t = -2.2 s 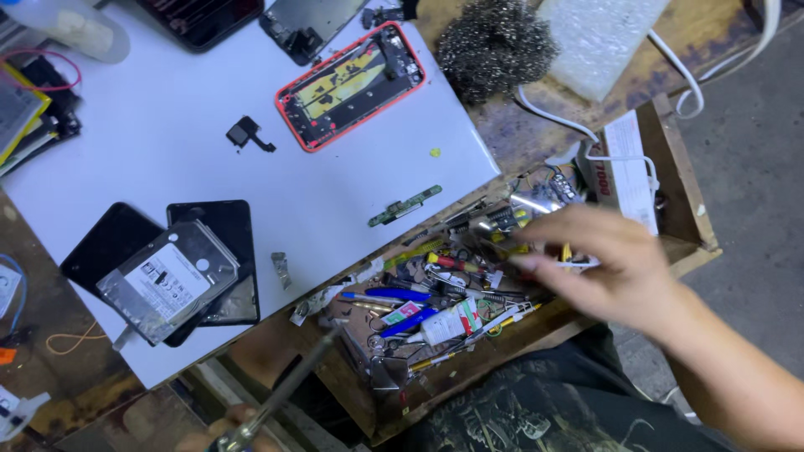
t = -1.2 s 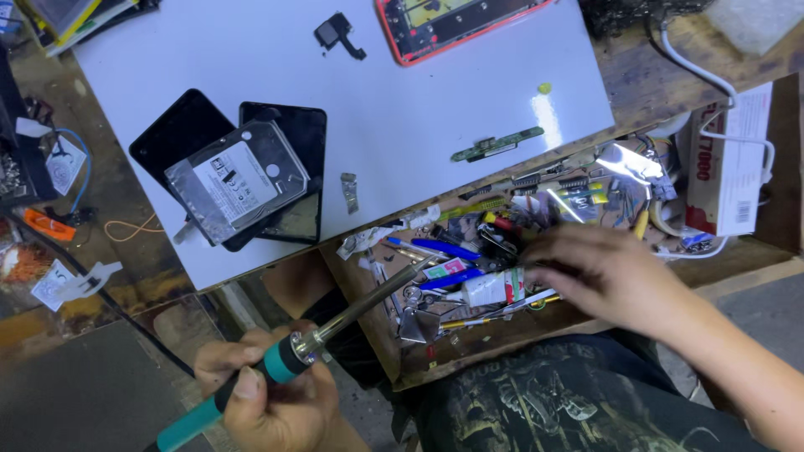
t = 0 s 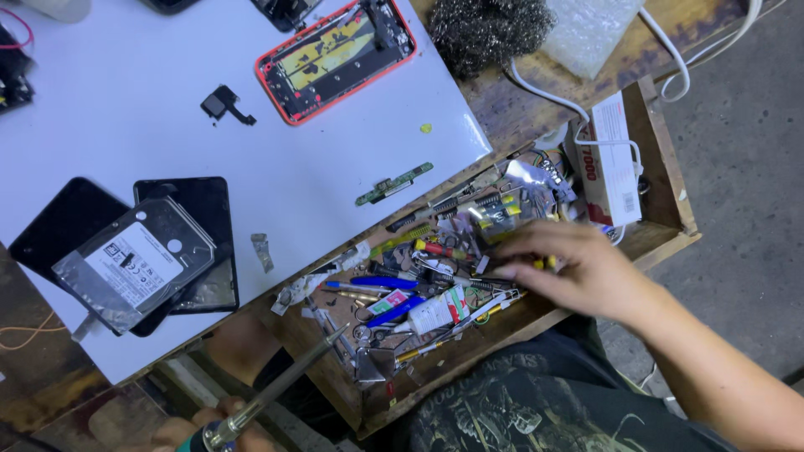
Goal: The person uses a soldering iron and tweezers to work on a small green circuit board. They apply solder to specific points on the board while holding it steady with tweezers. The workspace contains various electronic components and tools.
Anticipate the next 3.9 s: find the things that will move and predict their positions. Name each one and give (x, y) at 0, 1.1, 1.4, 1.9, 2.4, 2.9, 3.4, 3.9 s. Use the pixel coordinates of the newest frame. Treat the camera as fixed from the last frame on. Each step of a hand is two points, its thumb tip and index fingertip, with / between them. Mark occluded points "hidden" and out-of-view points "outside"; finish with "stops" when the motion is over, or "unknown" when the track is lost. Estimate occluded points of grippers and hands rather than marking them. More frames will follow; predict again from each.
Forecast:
teal and black soldering iron: (221, 433) (215, 429) (246, 403) (311, 401) (282, 413) (231, 434) (181, 438) (295, 393)
white solder spool with red label: hidden (539, 191) (571, 263) (469, 327) (473, 332) (544, 220) (587, 142) (550, 51)
left hand: (168, 451)/(169, 430) (210, 413)/(220, 384) (255, 403)/(268, 375) outside/(357, 444) (370, 416)/(314, 447) (333, 424)/outside (297, 402)/(240, 429) (371, 396)/(335, 414)
right hand: (513, 274)/(507, 255) (551, 214)/(555, 198) (630, 249)/(557, 221) (517, 314)/(452, 280) (519, 324)/(448, 297) (585, 203)/(524, 193) (587, 173)/(592, 99) (529, 91)/(564, 16)

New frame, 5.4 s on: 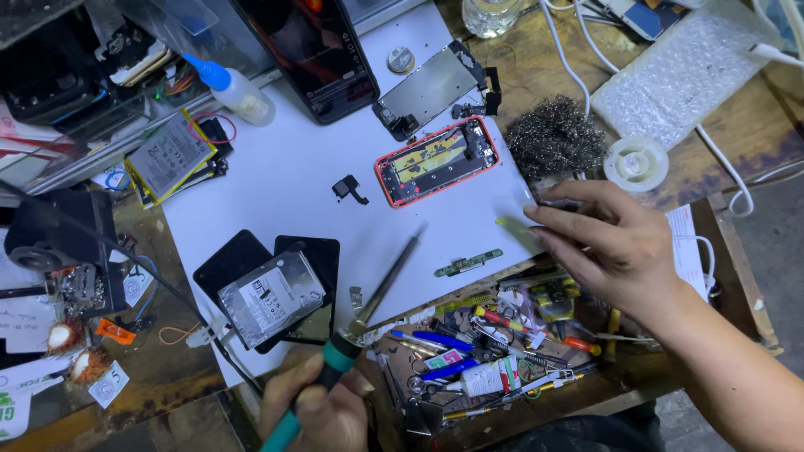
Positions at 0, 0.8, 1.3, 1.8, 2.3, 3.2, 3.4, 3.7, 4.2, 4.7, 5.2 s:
teal and black soldering iron: (347, 342) (376, 332) (412, 302) (421, 298) (400, 306) (366, 339) (361, 343) (357, 345) (361, 343) (355, 337) (351, 341)
tiny yellow piece: (500, 222) (504, 215) (503, 211) (504, 213) (500, 212) (501, 212) (496, 211) (491, 212) (487, 212) (479, 211) (472, 225)
left hand: (312, 388)/(317, 355) (345, 354)/(340, 339) (402, 329)/(386, 316) (415, 323)/(398, 311) (388, 332)/(371, 317) (348, 365)/(337, 347) (342, 370)/(330, 353) (337, 366)/(322, 352) (340, 366)/(328, 349) (334, 363)/(327, 348) (331, 364)/(325, 353)
right hand: (545, 231)/(537, 205) (524, 230)/(511, 210) (524, 230)/(514, 214) (523, 231)/(514, 214) (522, 232)/(515, 214) (526, 223)/(512, 209) (529, 224)/(512, 209) (525, 224)/(511, 204) (515, 224)/(506, 206) (504, 218)/(499, 204) (503, 232)/(492, 220)

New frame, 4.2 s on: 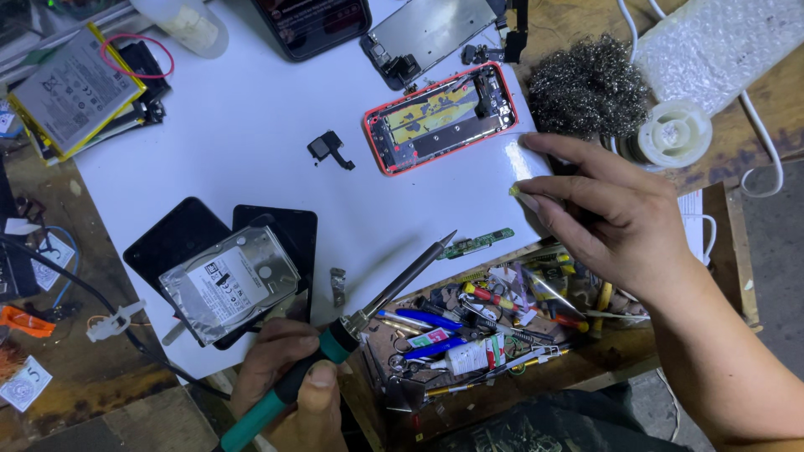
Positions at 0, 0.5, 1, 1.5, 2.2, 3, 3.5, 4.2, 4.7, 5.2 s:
teal and black soldering iron: (348, 330) (342, 327) (338, 331) (344, 335) (327, 315) (280, 304) (323, 329) (329, 334) (329, 334) (339, 330)
tiny yellow piece: (514, 191) (505, 188) (499, 205) hidden hidden hidden hidden hidden hidden hidden
left hand: (324, 359)/(308, 337) (320, 360)/(308, 338) (316, 362)/(306, 343) (319, 367)/(306, 349) (299, 354)/(284, 330) (243, 351)/(240, 327) (281, 355)/(273, 341) (288, 355)/(275, 335) (289, 352)/(286, 339) (302, 346)/(297, 336)
right hand: (535, 203)/(527, 180) (523, 194)/(519, 177) (520, 211)/(509, 196) (485, 244)/(466, 232) (488, 241)/(471, 232) (494, 246)/(483, 232) (494, 252)/(479, 237) (483, 260)/(470, 244) stops

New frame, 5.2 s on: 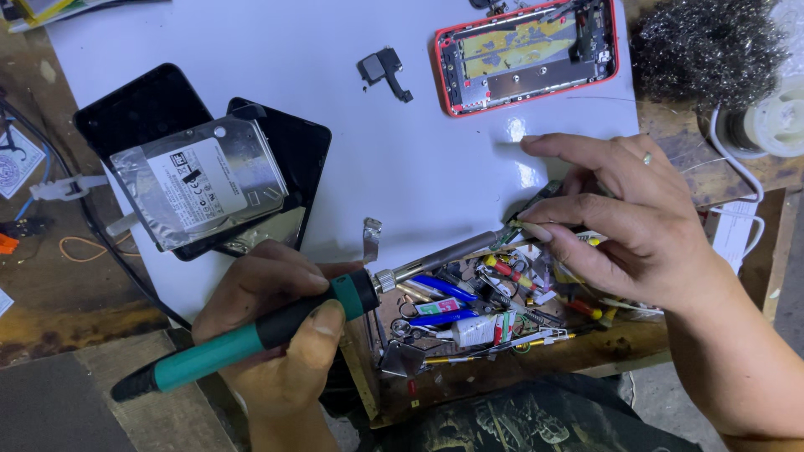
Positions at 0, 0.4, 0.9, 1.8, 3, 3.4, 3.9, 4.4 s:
teal and black soldering iron: (372, 286) (354, 290) (297, 273) (298, 272) (309, 267) (310, 261) stops
left hand: (330, 298)/(318, 285) (312, 303)/(297, 284) (233, 297)/(237, 267) (231, 300)/(234, 265) (246, 288)/(249, 260) (250, 284)/(251, 257) (246, 283)/(250, 253) (248, 286)/(259, 262)
right hand: (543, 232)/(536, 211) (549, 239)/(543, 207) (492, 241)/(488, 222) (514, 207)/(517, 181) (520, 203)/(532, 179) (542, 212)/(540, 184) (601, 168)/(596, 144) (583, 207)/(586, 192)

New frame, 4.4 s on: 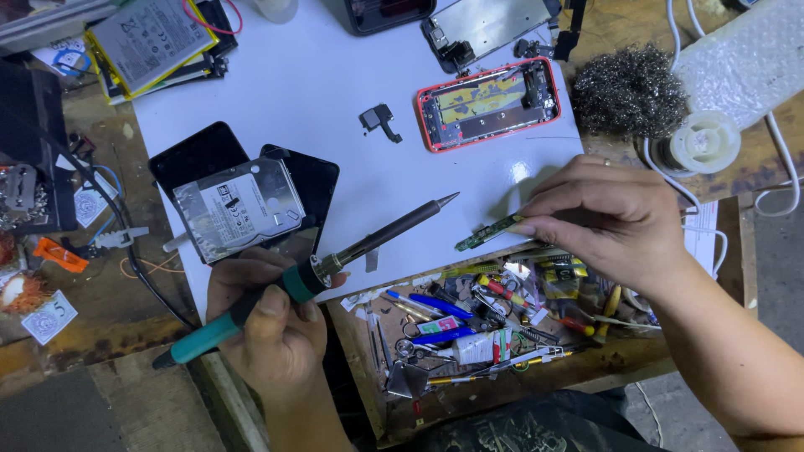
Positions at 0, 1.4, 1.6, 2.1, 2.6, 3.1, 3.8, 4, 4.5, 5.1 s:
teal and black soldering iron: (318, 271) (365, 287) (367, 286) (371, 286) (371, 286) (371, 287) (370, 286) (371, 287) (368, 293) (375, 290)
left hand: (272, 290)/(280, 277) (332, 299)/(321, 294) (334, 301)/(324, 295) (339, 299)/(327, 295) (340, 298)/(328, 293) (338, 300)/(327, 293) (338, 297)/(327, 292) (336, 297)/(325, 291) (334, 298)/(324, 293) (343, 298)/(332, 293)
right hand: (531, 225)/(531, 213) (498, 238)/(489, 223) (498, 238)/(488, 223) (497, 239)/(488, 223) (495, 241)/(486, 223) (495, 242)/(486, 224) (495, 240)/(487, 224) (498, 240)/(489, 225) (511, 233)/(500, 224) (495, 235)/(494, 220)

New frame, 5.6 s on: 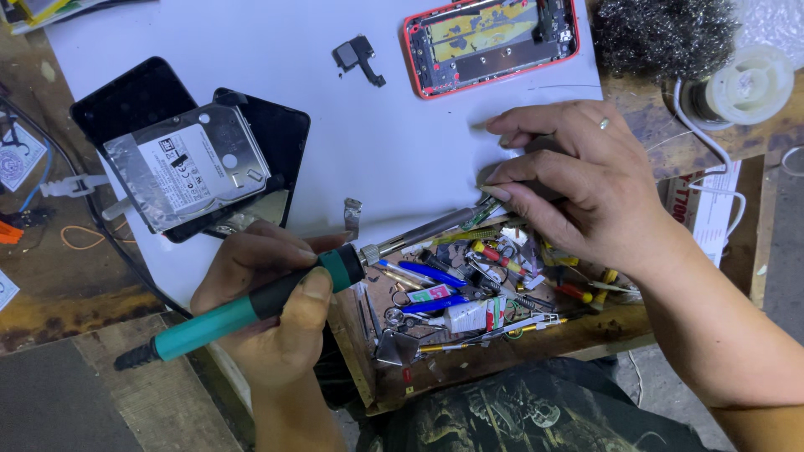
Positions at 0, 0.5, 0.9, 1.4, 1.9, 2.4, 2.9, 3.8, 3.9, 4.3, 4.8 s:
teal and black soldering iron: (358, 260) (359, 260) (363, 258) (341, 262) (328, 263) (325, 267) (317, 276) (331, 312) (332, 309) (326, 319) (339, 317)
narrow green circuit board: (490, 203) (491, 201) (491, 202) (491, 206) (506, 206) stops
short piece of solder wire: (565, 85) (565, 85) (565, 85) (565, 85) (565, 85) (550, 142) (534, 198) (507, 228) (507, 229) (516, 233) (505, 231)
left hand: (318, 265)/(307, 261) (318, 271)/(308, 261) (321, 271)/(310, 260) (288, 273)/(280, 262) (276, 279)/(267, 263) (276, 282)/(267, 266) (262, 292)/(255, 274) (306, 317)/(267, 302) (302, 317)/(264, 302) (292, 326)/(261, 305) (289, 348)/(275, 314)
right hand: (501, 195)/(500, 177) (500, 196)/(502, 177) (500, 195)/(502, 178) (510, 183)/(511, 165) (605, 154)/(615, 119) (599, 117)/(607, 78) (581, 194)/(574, 169) (534, 229)/(535, 208) (538, 235)/(535, 213) (544, 245)/(541, 222) (530, 232)/(532, 217)

